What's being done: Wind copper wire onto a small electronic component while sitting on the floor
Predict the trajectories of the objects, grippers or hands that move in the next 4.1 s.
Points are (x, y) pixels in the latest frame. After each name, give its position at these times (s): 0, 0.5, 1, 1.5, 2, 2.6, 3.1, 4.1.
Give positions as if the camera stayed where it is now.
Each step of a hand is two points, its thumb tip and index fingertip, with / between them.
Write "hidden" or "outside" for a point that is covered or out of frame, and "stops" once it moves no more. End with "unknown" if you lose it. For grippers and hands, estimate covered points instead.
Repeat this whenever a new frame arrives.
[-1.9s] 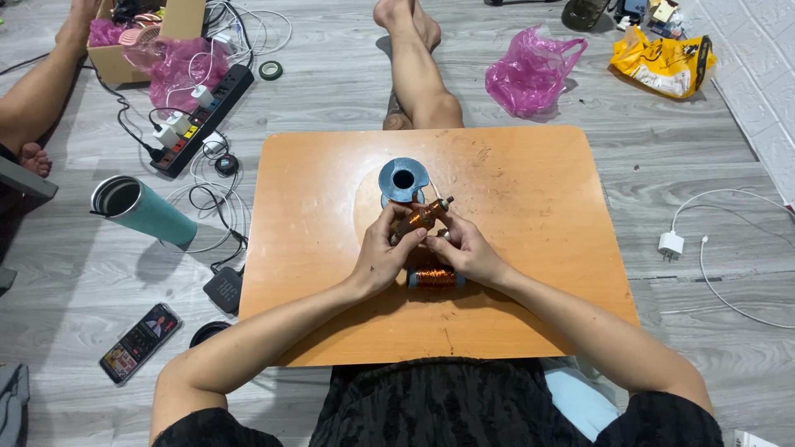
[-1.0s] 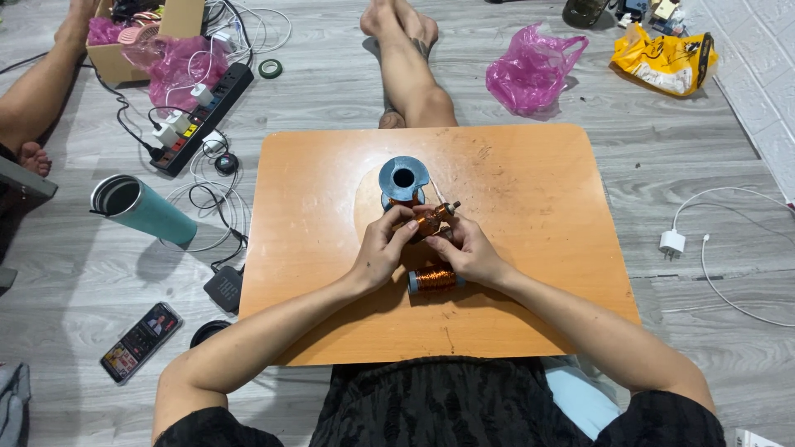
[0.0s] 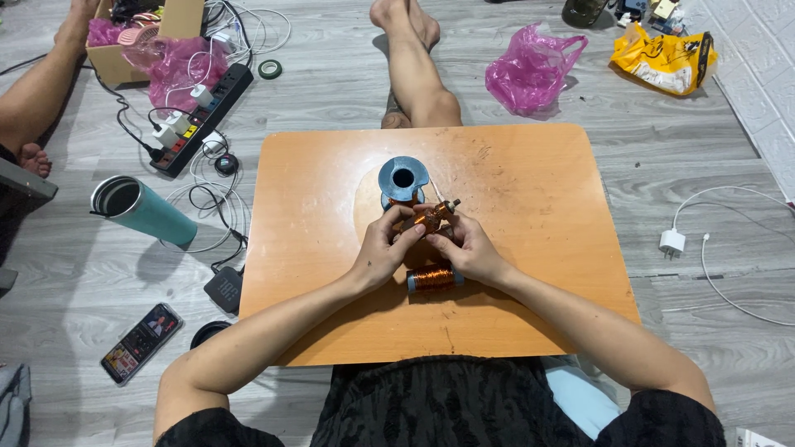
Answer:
left hand: (423, 227)/(422, 221) (425, 224)/(427, 218) (422, 222)/(429, 219) (420, 221)/(421, 209) (417, 216)/(427, 210) (422, 224)/(424, 220) (424, 224)/(436, 213) (424, 227)/(438, 213)
right hand: (423, 232)/(412, 212) (427, 235)/(415, 214) (428, 236)/(419, 200) (429, 236)/(422, 194) (427, 239)/(418, 197) (425, 237)/(416, 202) stops

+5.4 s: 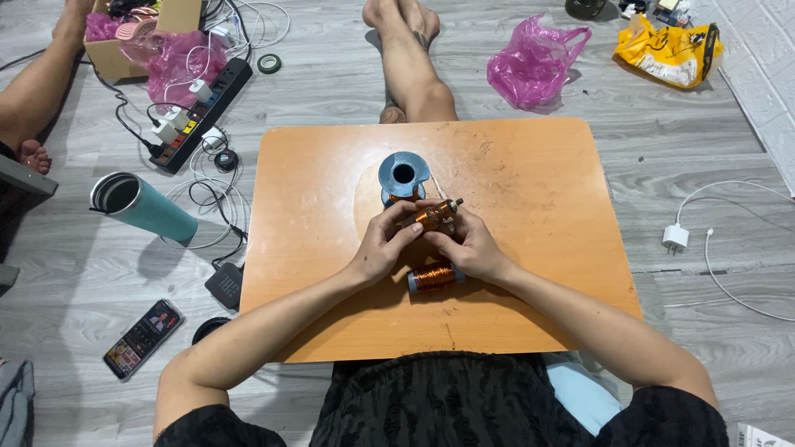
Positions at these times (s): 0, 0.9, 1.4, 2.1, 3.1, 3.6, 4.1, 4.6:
left hand: (420, 227)/(427, 213) (417, 213)/(420, 205) (417, 214)/(414, 201) (411, 210)/(415, 203) (422, 217)/(426, 200) (415, 218)/(423, 202) (419, 226)/(423, 203) (428, 216)/(430, 197)
right hand: (426, 231)/(417, 199) (426, 232)/(432, 200) (421, 240)/(417, 240) (422, 232)/(425, 235) (427, 232)/(423, 200) stops

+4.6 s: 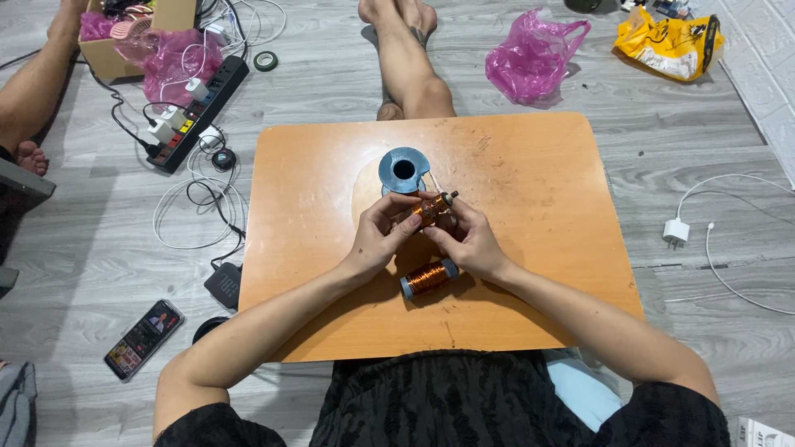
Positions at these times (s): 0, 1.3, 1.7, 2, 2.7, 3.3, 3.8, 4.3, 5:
black smartphone with photo lock screen: hidden hidden (728, 243) (682, 221) (534, 240) (537, 240) (540, 242) (554, 243) (749, 211)
right hand: (424, 228)/(420, 196) (617, 285)/(630, 273) (710, 255)/(717, 231) (726, 271)/(663, 201) (571, 269)/(523, 224) (546, 258)/(521, 230) (543, 261)/(526, 231) (603, 236)/(539, 229) (725, 232)/(723, 199)

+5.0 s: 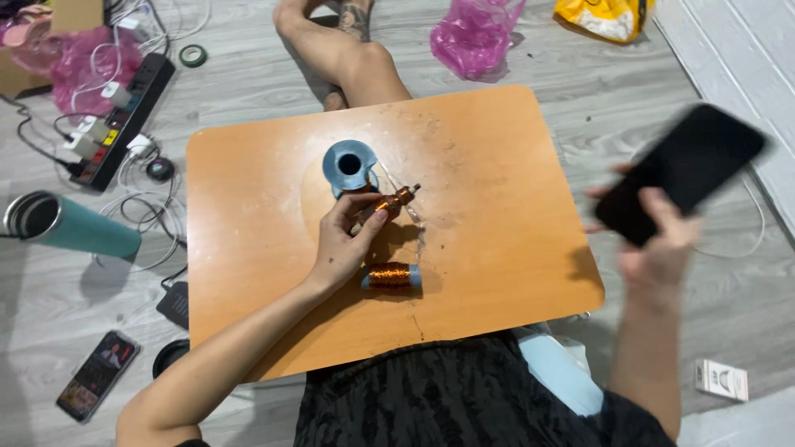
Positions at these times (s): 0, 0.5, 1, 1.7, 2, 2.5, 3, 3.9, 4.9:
copper-wound cylindrical component: (388, 206) (382, 210) (379, 207) (369, 202) (374, 205) (370, 201) (378, 205) (376, 205) (388, 214)
left hand: (384, 216)/(381, 199) (384, 216)/(376, 197) (388, 216)/(372, 190) (381, 212)/(365, 185) (387, 218)/(369, 187) (377, 213)/(363, 187) (382, 217)/(373, 187) (376, 216)/(370, 195) (372, 211)/(374, 203)
right hand: (660, 195)/(656, 164) (574, 253)/(586, 250) (520, 193)/(515, 180) (385, 219)/(378, 213) (388, 222)/(378, 218) (394, 224)/(380, 215) (388, 223)/(380, 195) (371, 254)/(366, 255) (381, 230)/(369, 201)

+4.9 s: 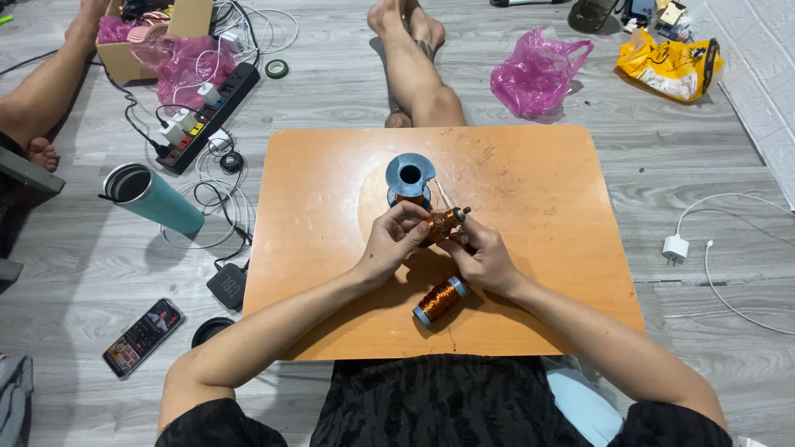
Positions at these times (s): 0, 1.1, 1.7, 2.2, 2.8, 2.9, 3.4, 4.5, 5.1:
left hand: (425, 220)/(427, 213) (434, 234)/(435, 215) (437, 234)/(440, 219) (439, 235)/(447, 223) (439, 233)/(447, 220) (439, 235)/(446, 222) (437, 235)/(444, 231) (429, 238)/(432, 229) unknown
right hand: (434, 239)/(428, 209) (440, 240)/(437, 213) (443, 238)/(441, 214) (441, 242)/(436, 217) (441, 250)/(444, 224) (442, 247)/(446, 222) (439, 246)/(434, 225) (449, 239)/(439, 218) (451, 228)/(441, 213)

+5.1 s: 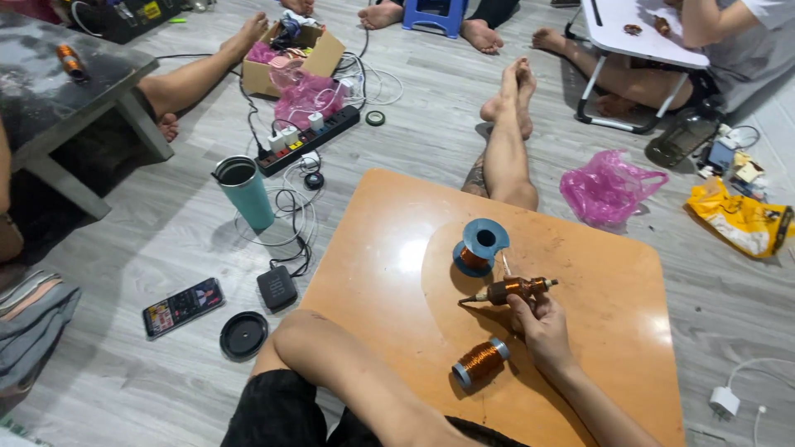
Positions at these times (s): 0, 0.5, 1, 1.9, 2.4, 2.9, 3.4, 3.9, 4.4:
teal tumbler: (246, 194) (246, 194) (246, 194) (276, 203) (288, 214) (259, 194) (269, 206) (261, 200) (261, 200)
right hand: (513, 301)/(506, 285) (514, 304)/(508, 284) (512, 300)/(507, 287) (514, 298)/(511, 296) (512, 297)/(506, 293) (512, 297)/(506, 288) (510, 299)/(512, 296) (508, 300)/(510, 295) (524, 305)/(520, 299)

